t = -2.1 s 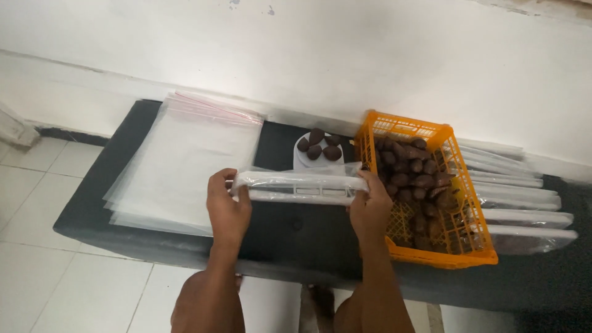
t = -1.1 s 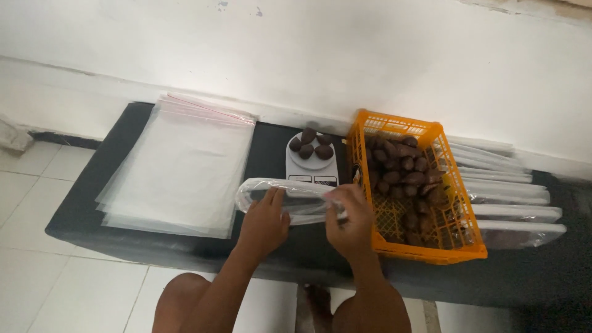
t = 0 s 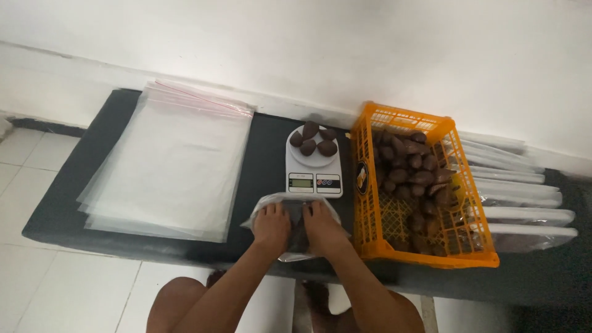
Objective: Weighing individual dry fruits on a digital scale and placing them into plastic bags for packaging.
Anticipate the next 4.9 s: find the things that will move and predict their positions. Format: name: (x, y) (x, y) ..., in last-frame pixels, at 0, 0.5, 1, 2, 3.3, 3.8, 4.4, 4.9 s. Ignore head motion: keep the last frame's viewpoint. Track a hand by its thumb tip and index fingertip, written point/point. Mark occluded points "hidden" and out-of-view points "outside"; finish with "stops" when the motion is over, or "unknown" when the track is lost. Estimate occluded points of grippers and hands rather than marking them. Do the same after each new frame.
dark brown fruit: (308, 147) (308, 147) (309, 146) (299, 219) (283, 219) stops
dark brown fruit: (327, 148) (327, 148) (327, 148) (327, 148) (329, 160) (320, 212) (303, 215) (303, 215)
left hand: (280, 236)/(283, 217) (288, 215)/(292, 206) (292, 184)/(288, 182) (279, 212)/(267, 198) (282, 203)/(273, 190) (283, 201)/(274, 191) (285, 200)/(280, 187) (299, 162)/(294, 144)
right hand: (313, 250)/(305, 206) (314, 190)/(317, 183) (303, 170)/(305, 141) (304, 224)/(294, 217) (325, 164)/(329, 151) (312, 222)/(307, 207) (315, 211)/(305, 209) (314, 203)/(311, 199)

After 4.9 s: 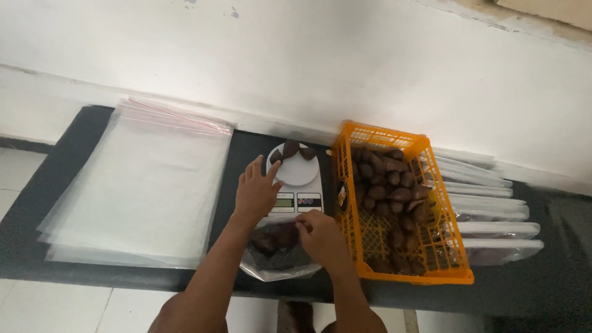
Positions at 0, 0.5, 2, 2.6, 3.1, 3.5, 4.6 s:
dark brown fruit: (307, 153) (307, 153) (307, 153) (312, 163) (300, 186) (285, 210) (291, 234)
left hand: (282, 182)/(277, 164) (290, 176)/(283, 160) (282, 221)/(275, 218) (269, 211)/(263, 210) (270, 208)/(264, 207) (292, 220)/(289, 203) (285, 230)/(287, 222)
right hand: (298, 224)/(295, 221) (302, 229)/(299, 225) (304, 182)/(313, 164) (307, 174)/(315, 154) (298, 186)/(300, 169) (295, 199)/(297, 201) (301, 225)/(310, 232)

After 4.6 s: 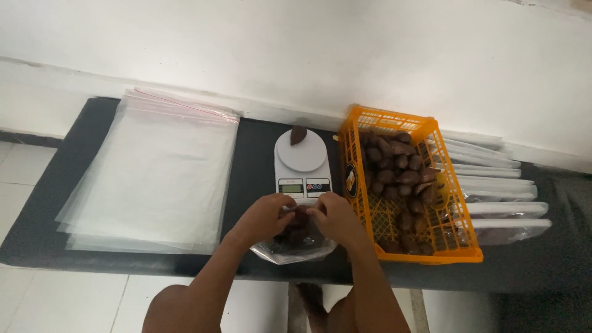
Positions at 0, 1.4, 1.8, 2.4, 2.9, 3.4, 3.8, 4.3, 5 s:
dark brown fruit: (298, 135) (298, 135) (300, 146) (307, 179) (300, 207) (298, 217) stops
left hand: (293, 215)/(295, 207) (283, 194)/(282, 192) (275, 187)/(274, 185) (291, 194)/(289, 175) (290, 211)/(297, 200) (278, 242)/(282, 234) (273, 236)/(273, 232) (266, 213)/(272, 196) (256, 211)/(252, 200)
right hand: (309, 210)/(318, 216) (299, 165)/(304, 138) (289, 153)/(298, 136) (304, 168)/(302, 163) (324, 184)/(325, 180) (354, 192)/(354, 190) (373, 194)/(371, 195) (425, 202)/(416, 196) (437, 216)/(433, 212)

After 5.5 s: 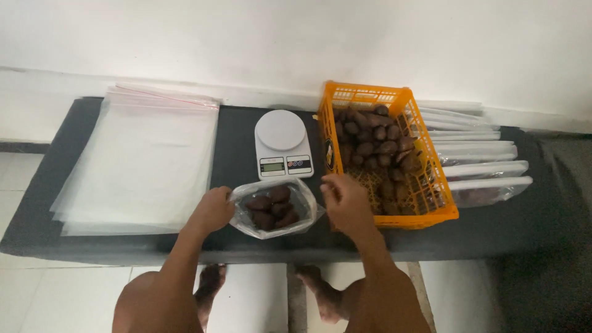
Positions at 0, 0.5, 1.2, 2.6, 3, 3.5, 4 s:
clear plastic zip bag: (274, 208) (273, 211) (274, 204) (260, 195) (263, 191) (262, 188) (266, 187)
left hand: (234, 202)/(231, 194) (238, 206)/(237, 199) (251, 209)/(247, 201) (229, 188)/(229, 182) (196, 182)/(196, 178) (212, 172)/(219, 178) (211, 181)/(215, 182)
right hand: (325, 185)/(323, 179) (307, 203)/(315, 197) (302, 195)/(303, 191) (291, 188)/(291, 184) (324, 178)/(320, 172) (308, 173)/(309, 182) (321, 167)/(312, 166)

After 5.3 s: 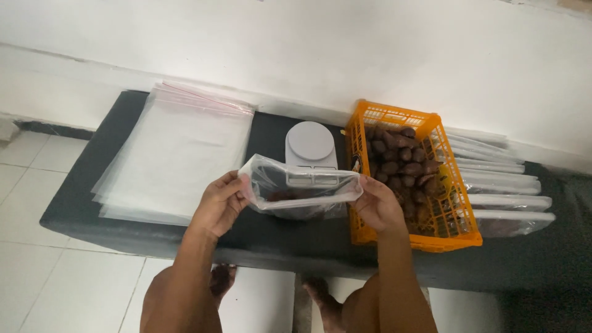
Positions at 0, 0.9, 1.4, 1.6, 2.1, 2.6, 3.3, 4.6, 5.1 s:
clear plastic zip bag: (301, 190) (301, 192) (313, 195) (310, 193) (309, 205) (308, 199) (302, 202) (246, 145) (249, 144)
left hand: (245, 179)/(247, 176) (236, 174)/(246, 178) (264, 190)/(266, 187) (256, 183)/(260, 181) (238, 191)/(240, 188) (232, 187)/(242, 192) (220, 170)/(223, 166) (197, 174)/(198, 164) (202, 174)/(204, 161)
right hand: (362, 180)/(354, 181) (359, 178)/(356, 185) (371, 188)/(368, 187) (371, 180)/(361, 173) (384, 193)/(380, 176) (389, 178)/(382, 182) (392, 178)/(386, 160) (305, 164)/(300, 158) (311, 157)/(308, 155)

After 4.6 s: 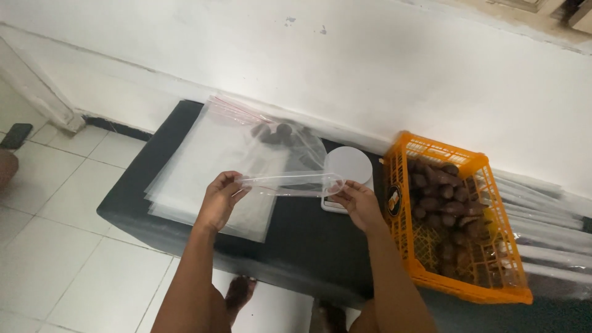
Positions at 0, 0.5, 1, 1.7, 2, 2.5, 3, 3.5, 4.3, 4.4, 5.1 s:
clear plastic zip bag: (289, 162) (292, 162) (292, 164) (289, 166) (289, 174) (293, 180) (291, 177) (289, 188) (284, 192) (285, 192) (285, 198)
left hand: (240, 184)/(241, 175) (246, 185)/(249, 173) (259, 190)/(255, 183) (236, 184)/(235, 180) (240, 199)/(237, 192) (264, 210)/(258, 203) (234, 206)/(234, 203) (233, 224)/(233, 223) (233, 231)/(230, 229) (235, 234)/(233, 228) (228, 251)/(236, 220)
right hand: (343, 187)/(338, 181) (349, 181)/(346, 179) (343, 180)/(341, 175) (353, 185)/(352, 179) (346, 201)/(346, 192) (341, 208)/(339, 196) (358, 203)/(356, 194) (352, 216)/(349, 213) (337, 235)/(341, 232) (338, 233)/(341, 229) (337, 250)/(333, 223)

